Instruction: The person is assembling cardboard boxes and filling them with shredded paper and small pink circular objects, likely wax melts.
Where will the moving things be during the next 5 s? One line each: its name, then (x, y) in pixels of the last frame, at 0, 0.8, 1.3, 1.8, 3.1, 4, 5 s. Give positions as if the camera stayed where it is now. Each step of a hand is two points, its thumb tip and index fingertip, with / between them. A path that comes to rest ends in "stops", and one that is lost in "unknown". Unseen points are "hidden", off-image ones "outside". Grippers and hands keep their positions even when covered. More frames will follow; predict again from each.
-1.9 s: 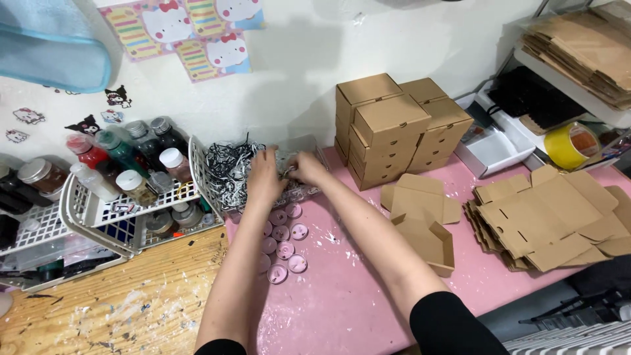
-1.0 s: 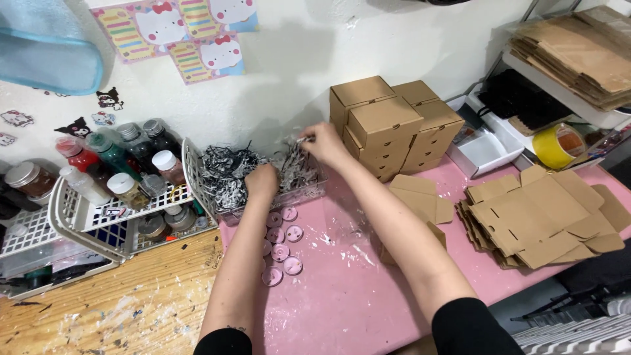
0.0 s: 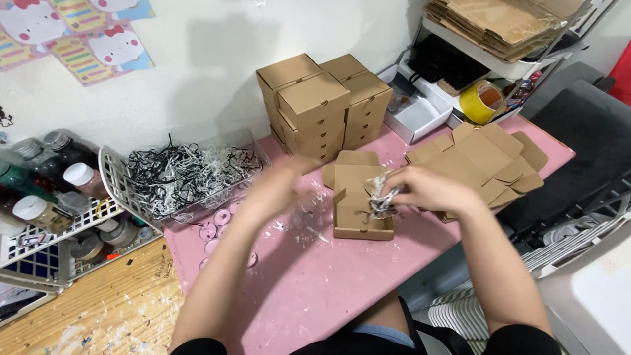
small cardboard mailer box: (359, 205) (360, 198) (359, 197) (359, 198) (353, 192) (347, 194) (347, 194)
handful of shredded paper: (381, 198) (362, 199) (355, 199) (361, 201) (353, 201) (351, 210) (351, 210)
left hand: (316, 197)/(320, 160) (345, 216)/(352, 199) (357, 237)/(350, 228) (355, 245)/(351, 219) (353, 239)/(354, 210) (290, 226)/(290, 207) (299, 213)/(297, 208)
right hand: (391, 203)/(381, 201) (375, 216)/(369, 201) (369, 225)/(366, 215) (384, 211)/(374, 198) (371, 218)/(371, 213) (312, 229)/(308, 219) (316, 210)/(319, 194)

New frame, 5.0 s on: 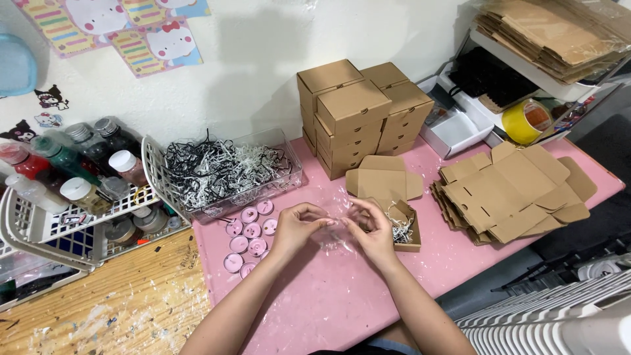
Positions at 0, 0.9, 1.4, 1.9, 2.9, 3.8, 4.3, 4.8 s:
clear plastic bag: (333, 219) (337, 218) (337, 221) (335, 253) (327, 206) (339, 227) (355, 252) (361, 248)
pink round wax melt: (270, 260) (270, 260) (270, 260) (270, 260) (270, 260) (363, 186) (362, 207) (363, 222)
left hand: (327, 221)/(325, 216) (330, 227)/(325, 219) (328, 227)/(334, 216) (333, 233)/(335, 219) (313, 188)/(306, 182) (335, 217)/(334, 209) (352, 234)/(357, 222) (354, 225)/(355, 217)
right hand: (345, 221)/(349, 205) (348, 224)/(350, 219) (342, 232)/(341, 226) (343, 235)/(348, 224) (292, 272)/(296, 249) (368, 201)/(374, 164) (378, 216)/(355, 192) (374, 216)/(364, 196)

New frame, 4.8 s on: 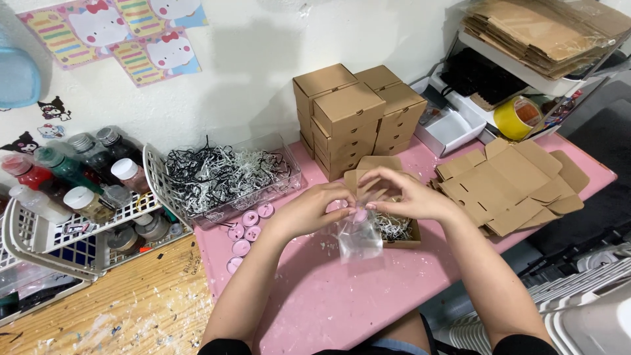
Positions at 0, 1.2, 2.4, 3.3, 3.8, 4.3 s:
small cardboard mailer box: (390, 217) (391, 203) (393, 197) (392, 201) (394, 198) (386, 188)
handful of shredded paper: (392, 227) (392, 227) (392, 227) (392, 227) (390, 211) (382, 193)
clear plastic bag: (359, 237) (390, 218) (389, 220) (389, 221) (388, 221) (380, 204)
pink round wax melt: (360, 213) (392, 218) (387, 222) (387, 224) (387, 223) (378, 207)
left hand: (352, 215)/(352, 208) (367, 247)/(347, 187) (373, 245)/(363, 193) (378, 248)/(364, 191) (375, 247)/(365, 194) (370, 227)/(333, 181)
right hand: (370, 206)/(360, 188) (375, 202)/(371, 198) (389, 203)/(383, 188) (411, 194)/(411, 182) (412, 205)/(409, 201) (409, 188)/(407, 176)

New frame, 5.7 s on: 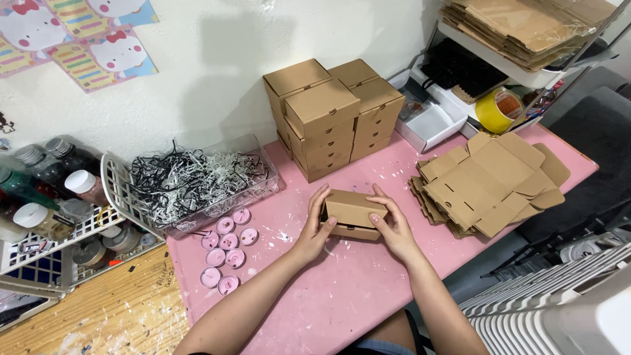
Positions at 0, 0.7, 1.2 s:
left hand: (335, 218)/(329, 189) (327, 213)/(330, 212) (341, 228)/(315, 184)
right hand: (371, 215)/(368, 200) (368, 220)/(358, 210) (371, 213)/(381, 185)

